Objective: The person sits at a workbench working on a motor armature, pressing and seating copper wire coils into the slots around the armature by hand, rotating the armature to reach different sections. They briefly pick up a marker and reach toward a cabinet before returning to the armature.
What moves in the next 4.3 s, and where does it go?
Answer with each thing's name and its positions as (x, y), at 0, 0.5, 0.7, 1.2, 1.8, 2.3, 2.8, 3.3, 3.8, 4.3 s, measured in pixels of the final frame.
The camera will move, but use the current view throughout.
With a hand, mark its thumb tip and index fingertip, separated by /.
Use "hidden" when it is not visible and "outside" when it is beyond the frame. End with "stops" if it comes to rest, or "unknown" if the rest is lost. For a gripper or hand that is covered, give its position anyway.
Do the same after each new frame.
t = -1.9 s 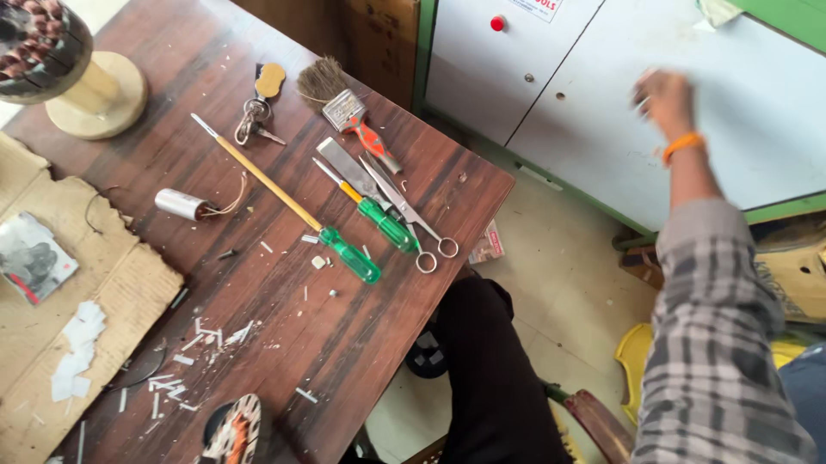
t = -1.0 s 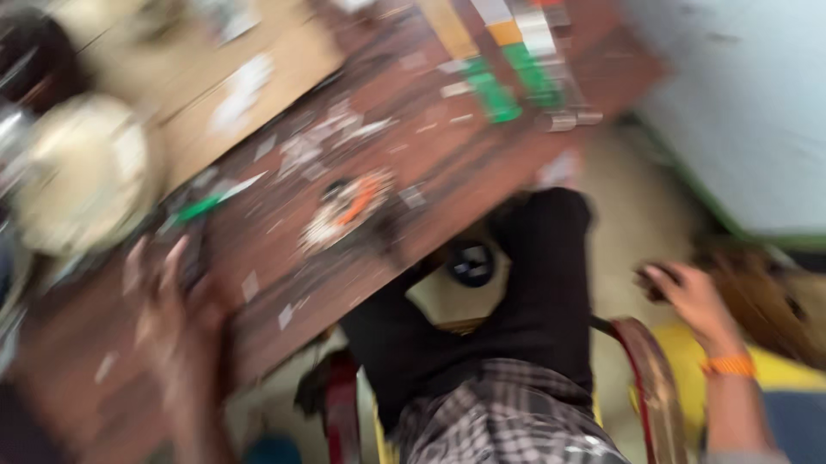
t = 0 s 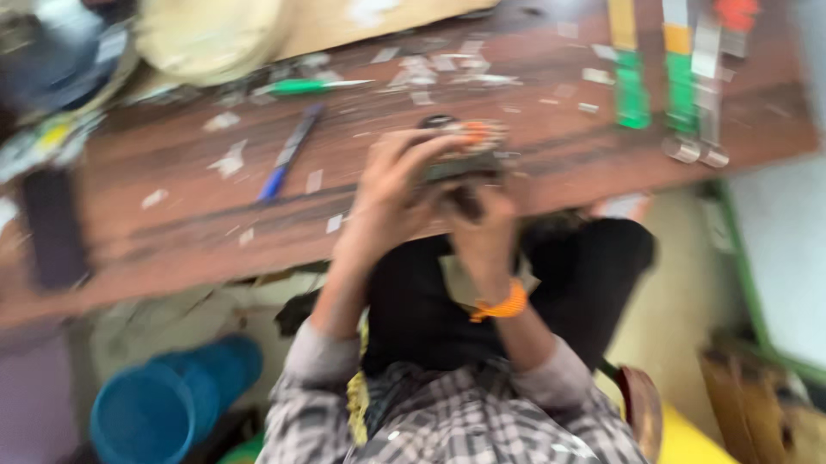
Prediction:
round slotted motor armature with copper coils: (460, 150) (446, 160) (460, 154) (464, 146) (464, 147) (457, 143) (462, 142) (458, 142) stops
small dark wire-guiding tool: (465, 202) (508, 211) (520, 212) (533, 181) (540, 151) (505, 81) (505, 149) (478, 232) (529, 209) (515, 144)
left hand: (444, 188)/(455, 140) (437, 181)/(435, 151) (428, 186)/(441, 145) (457, 179)/(453, 136) (466, 174)/(459, 134) (466, 155)/(449, 121) (452, 126)/(462, 115) (451, 135)/(460, 122) (457, 173)/(458, 124) (457, 172)/(450, 132)
right hand: (440, 198)/(449, 177) (490, 198)/(486, 199) (494, 205)/(495, 209) (499, 172)/(502, 163) (502, 141)/(508, 134) (471, 92)/(485, 78) (462, 157)/(473, 143) (461, 216)/(459, 205) (508, 200)/(504, 190) (482, 135)/(477, 124)

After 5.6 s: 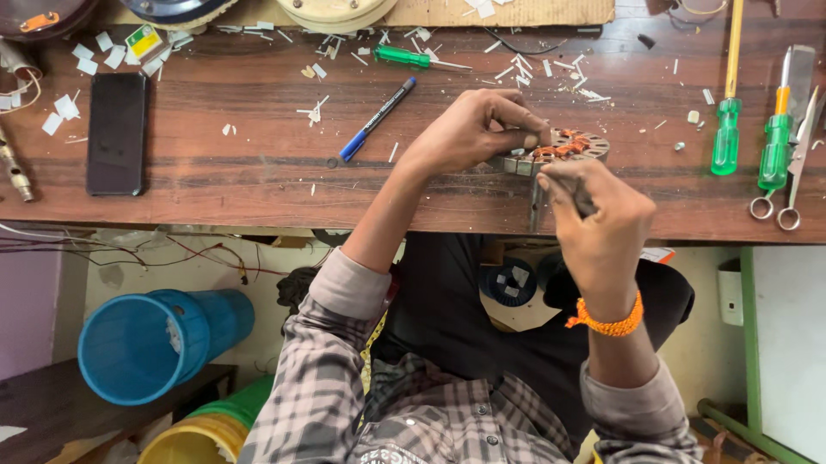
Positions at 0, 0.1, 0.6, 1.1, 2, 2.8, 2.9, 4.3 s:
small dark wire-guiding tool: (574, 192) (574, 200) (547, 226) (587, 237) (607, 119) (567, 188) (556, 194) (604, 106)
left hand: (533, 143)/(547, 127) (538, 141)/(551, 127) (543, 152)/(543, 133) (522, 184)/(553, 148) (536, 179)/(547, 137) (536, 141)/(549, 129) (538, 138)/(557, 125) (564, 176)/(555, 130)
right hand: (542, 174)/(552, 165) (540, 176)/(550, 170) (531, 212)/(532, 206) (564, 224)/(567, 218) (574, 110)/(580, 104) (537, 179)/(546, 168) (542, 197)/(538, 179) (575, 102)/(579, 96)

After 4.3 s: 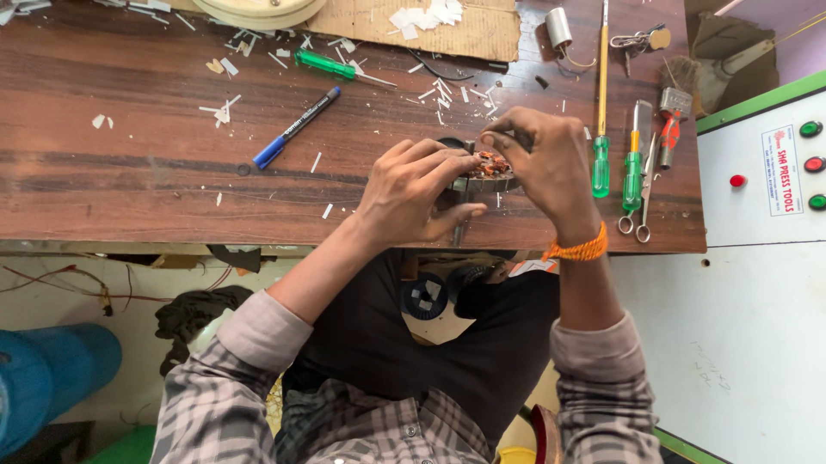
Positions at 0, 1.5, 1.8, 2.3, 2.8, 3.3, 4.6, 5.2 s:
small dark wire-guiding tool: (512, 138) (453, 232) (501, 242) (507, 204) (516, 168) hidden hidden (526, 234)
left hand: (482, 199)/(474, 156) (455, 168)/(467, 148) (461, 203)/(479, 155) (451, 198)/(465, 160) (450, 198)/(469, 162) (451, 201)/(442, 167) (450, 161)/(461, 150) (454, 194)/(466, 160)
right hand: (489, 132)/(492, 127) (446, 223)/(444, 214) (486, 229)/(484, 219) (488, 188)/(493, 179) (489, 156)/(493, 151) (463, 126)/(469, 122) (450, 225)/(443, 212) (499, 218)/(504, 212)

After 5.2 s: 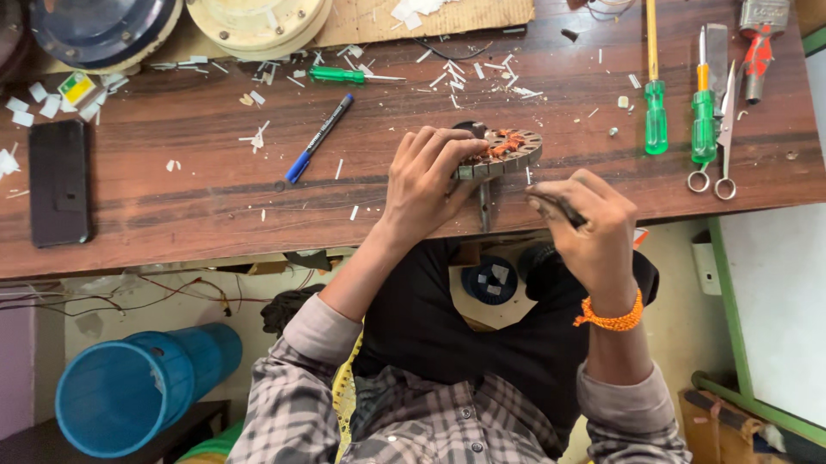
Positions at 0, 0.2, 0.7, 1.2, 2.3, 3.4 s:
small dark wire-guiding tool: (563, 208) (553, 187) (559, 164) (528, 98) (550, 184) (576, 174)
left hand: (481, 176)/(484, 140) (484, 179)/(482, 143) (483, 182)/(486, 144) (501, 134)/(492, 106) (251, 120)/(257, 115) (127, 154)/(24, 94)
right hand: (532, 194)/(535, 187) (522, 179)/(528, 169) (525, 156)/(531, 148) (491, 109)/(514, 99) (542, 182)/(542, 183) (563, 153)/(555, 163)

